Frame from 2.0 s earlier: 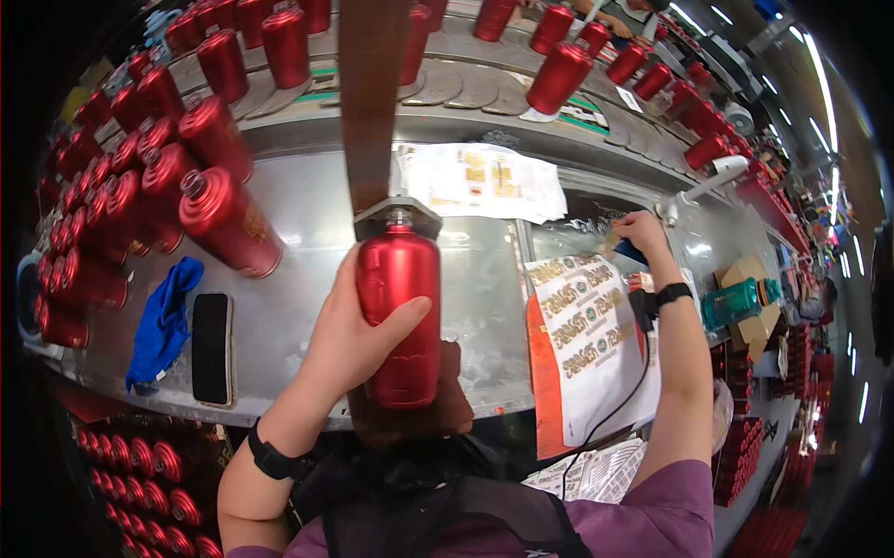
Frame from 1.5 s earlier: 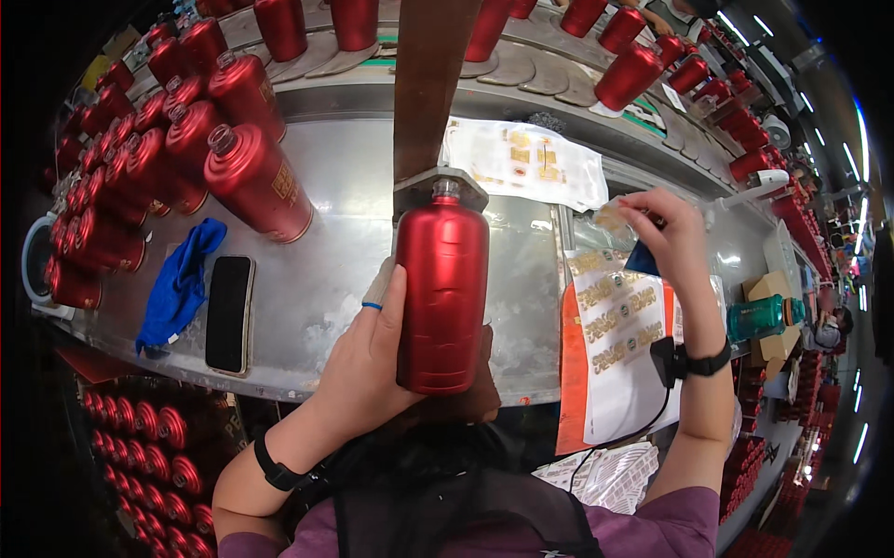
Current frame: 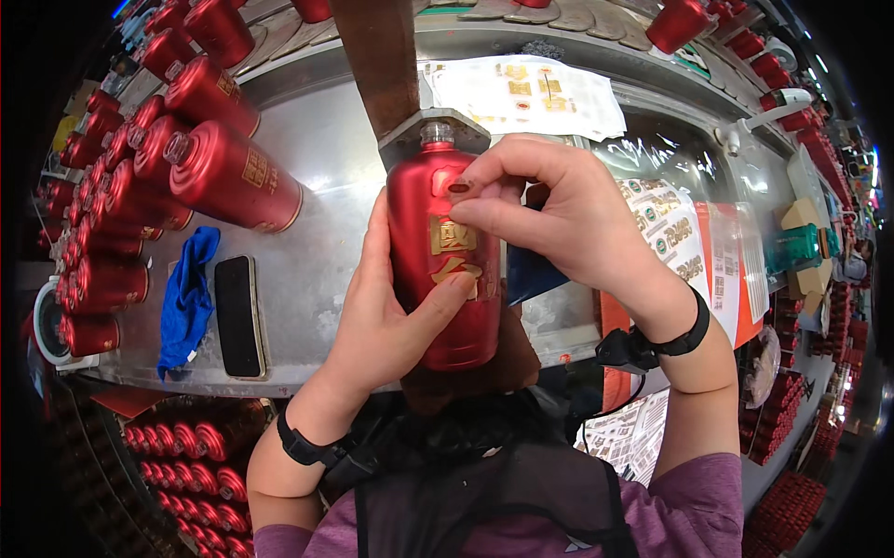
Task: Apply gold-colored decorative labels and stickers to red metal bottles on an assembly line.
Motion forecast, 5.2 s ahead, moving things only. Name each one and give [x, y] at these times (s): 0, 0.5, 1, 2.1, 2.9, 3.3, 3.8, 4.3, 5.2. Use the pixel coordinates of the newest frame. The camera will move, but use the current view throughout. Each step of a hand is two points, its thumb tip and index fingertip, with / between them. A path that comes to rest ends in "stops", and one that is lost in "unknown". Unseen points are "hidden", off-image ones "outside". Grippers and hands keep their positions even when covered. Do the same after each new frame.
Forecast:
blue plastic squeegee: [531, 272] [530, 273] [534, 271] [544, 258] [534, 339] [533, 338] [537, 289] [537, 289] [543, 320]
left hand: [466, 279]/[401, 185] [464, 280]/[406, 186] [467, 281]/[404, 185] [445, 270]/[405, 195] [453, 281]/[412, 199] [457, 284]/[415, 199] [455, 271]/[423, 199] unknown
right hand: [464, 216]/[468, 197] [460, 214]/[464, 196] [463, 214]/[467, 196] [486, 193]/[489, 147] [463, 295]/[481, 192] [464, 297]/[482, 192] [467, 217]/[477, 175] [462, 222]/[471, 172] [471, 260]/[481, 191]

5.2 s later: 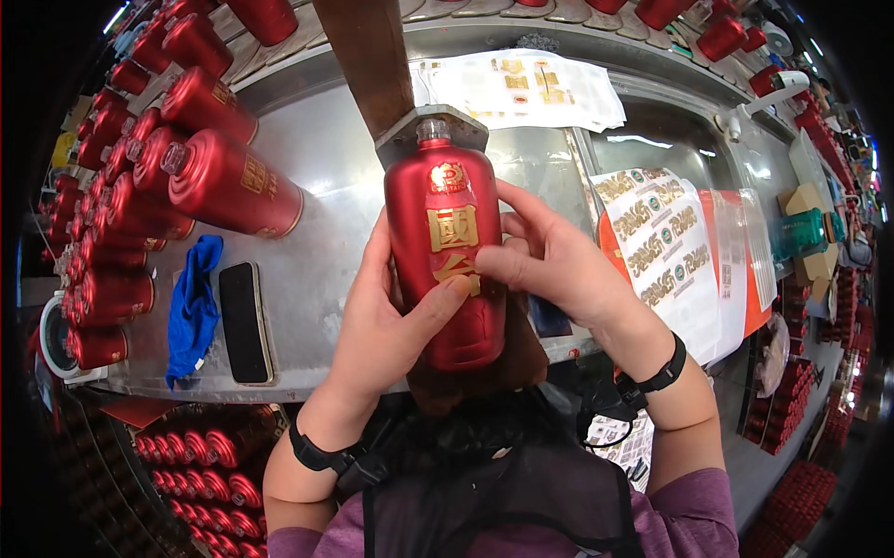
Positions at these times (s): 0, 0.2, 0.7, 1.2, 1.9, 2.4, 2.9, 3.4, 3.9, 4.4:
blue plastic squeegee: [549, 315] [545, 320] [547, 325] [547, 323] [550, 305] [537, 321] [549, 243] [528, 248] [495, 116] [558, 126]
left hand: [466, 279]/[422, 197] [468, 283]/[422, 198] [443, 262]/[420, 200] [435, 259]/[416, 202] [442, 267]/[414, 201] [449, 269]/[419, 201] [423, 253]/[416, 200] [460, 271]/[419, 199] [463, 276]/[418, 200] [462, 282]/[424, 205]
right hand: [474, 258]/[482, 188] [473, 276]/[485, 188] [481, 274]/[478, 200] [477, 275]/[475, 199] [498, 235]/[482, 202] [485, 256]/[479, 207] [548, 237]/[536, 184] [524, 248]/[514, 206] [484, 141]/[472, 107] [542, 138]/[533, 107]

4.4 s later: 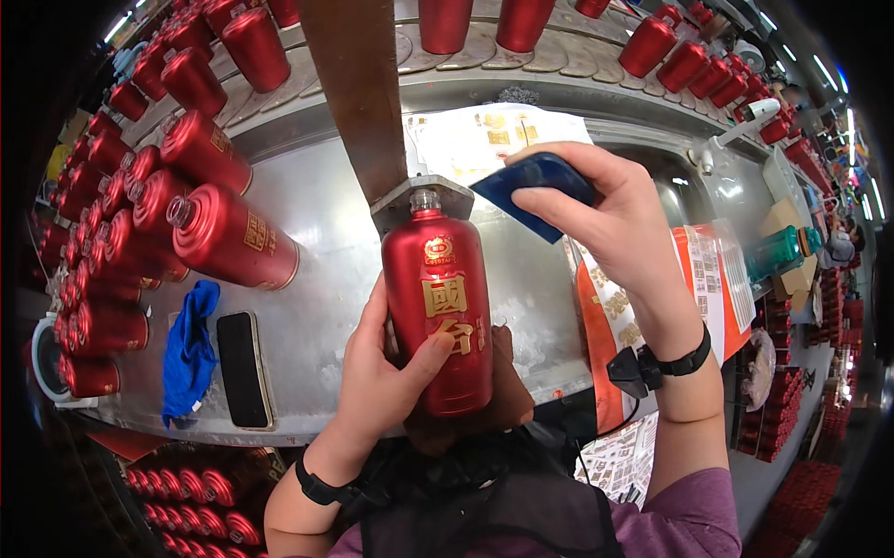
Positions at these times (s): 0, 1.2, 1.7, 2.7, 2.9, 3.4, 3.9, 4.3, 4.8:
blue plastic squeegee: [536, 191] [513, 212] [480, 196] [459, 198] [472, 179] [495, 207] [505, 204] [483, 214] [479, 205]
left hand: [451, 336]/[413, 263] [440, 281]/[413, 230] [441, 288]/[415, 233] [449, 277]/[423, 238] [442, 271]/[415, 235] [448, 282]/[419, 235] [441, 280]/[421, 235] [451, 277]/[424, 233] [447, 273]/[423, 235]
right hand: [522, 204]/[513, 173] [510, 220]/[490, 174] [474, 192]/[447, 168] [456, 202]/[415, 184] [465, 189]/[425, 165] [489, 214]/[451, 186] [501, 206]/[465, 173] [479, 219]/[446, 183] [479, 209]/[448, 175]

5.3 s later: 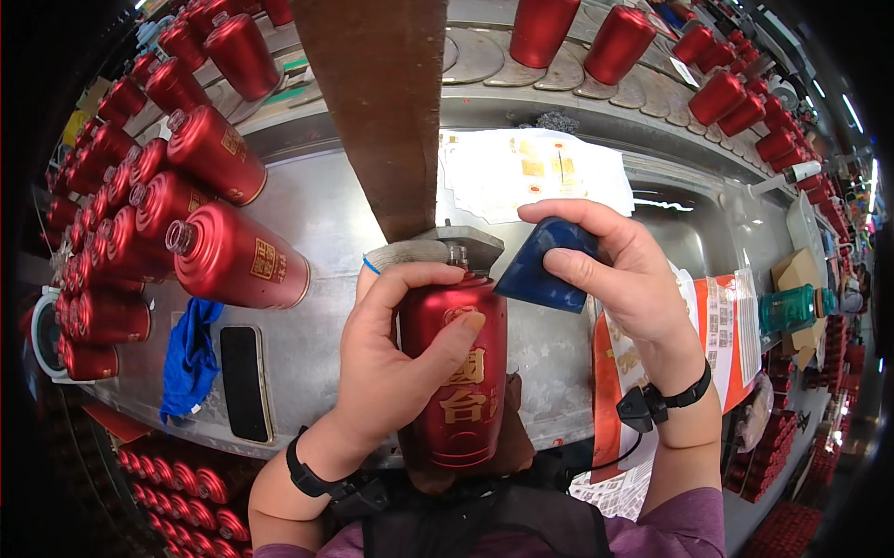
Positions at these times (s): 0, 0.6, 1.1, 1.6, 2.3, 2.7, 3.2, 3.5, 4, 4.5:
gold lettering decal: [464, 370] [462, 369] [461, 369] [462, 371] [463, 371] [462, 367] [479, 343] [466, 341] stops
blue plastic squeegee: [549, 266] [550, 278] [553, 280] [532, 281] [499, 282] [492, 333] [541, 377] [573, 430] hidden hidden
left hand: [460, 319]/[450, 282] [460, 316]/[456, 279] [436, 296]/[458, 278] [450, 313]/[457, 281] [453, 352]/[416, 261] [461, 446]/[385, 292] [458, 444]/[406, 284] [448, 431]/[397, 286] [443, 408]/[399, 277] [444, 410]/[399, 278]
right hand: [547, 261]/[523, 212] [549, 274]/[526, 228] [551, 277]/[529, 229] unknown

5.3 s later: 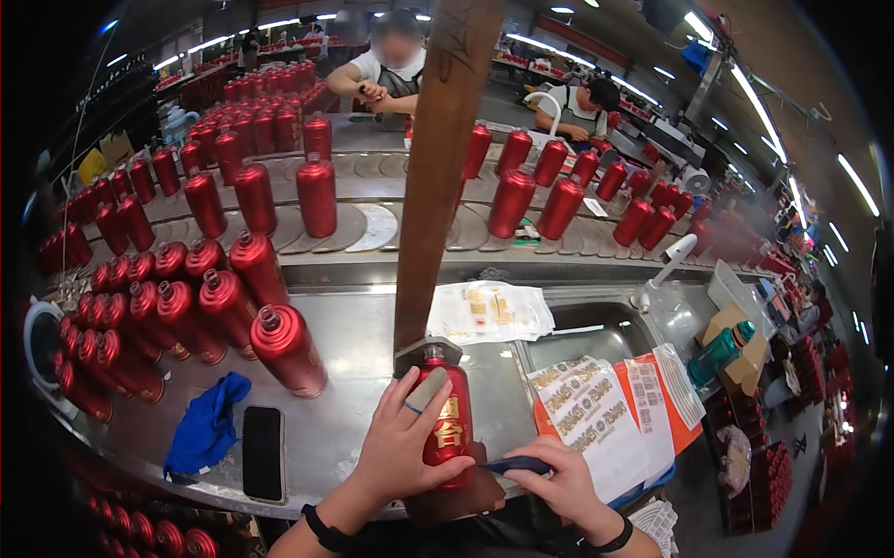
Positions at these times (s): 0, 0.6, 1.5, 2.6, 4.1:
blue plastic squeegee: [514, 465] [474, 348] [477, 360] [441, 480] [474, 401]
left hand: [470, 463]/[446, 385] [450, 479]/[401, 392] [444, 529]/[406, 421] [439, 495]/[408, 411] [434, 492]/[404, 408]
right hand: [508, 475]/[508, 457] [465, 370]/[464, 352] [457, 389]/[451, 372] [467, 458]/[442, 449] [483, 407]/[472, 388]

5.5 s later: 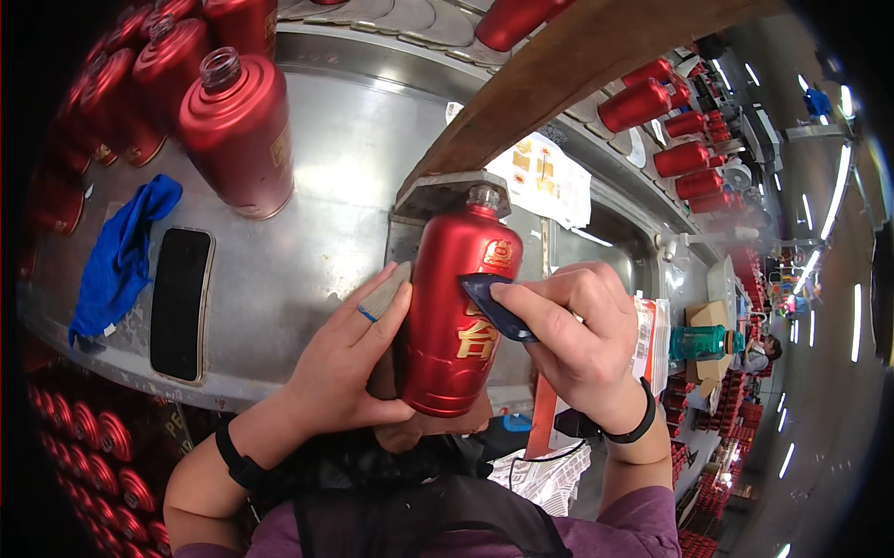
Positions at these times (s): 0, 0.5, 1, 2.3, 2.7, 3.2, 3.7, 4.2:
red metal bottle: [458, 310] [456, 314] [449, 314] [431, 291] [425, 300] [425, 288] stops
gold lettering decal: [483, 307] [476, 308] [469, 309] [433, 274] [436, 292] [424, 270] [435, 270] [428, 266]
blue plastic squeegee: [496, 304] [552, 258] [512, 277] hidden hidden [469, 280] [607, 364] [619, 282]
left hand: [409, 396]/[413, 285] [409, 395]/[411, 284] [409, 394]/[408, 282] [395, 384]/[399, 271] [388, 387]/[392, 279] [388, 374]/[390, 267] [392, 382]/[396, 284] [368, 402]/[375, 346]
right hand: [520, 338]/[501, 299] [537, 248]/[543, 224] [519, 287]/[511, 263] [454, 365]/[448, 349] [430, 384]/[432, 372] [447, 350]/[442, 333] [613, 349]/[604, 328] [597, 255]/[590, 255]

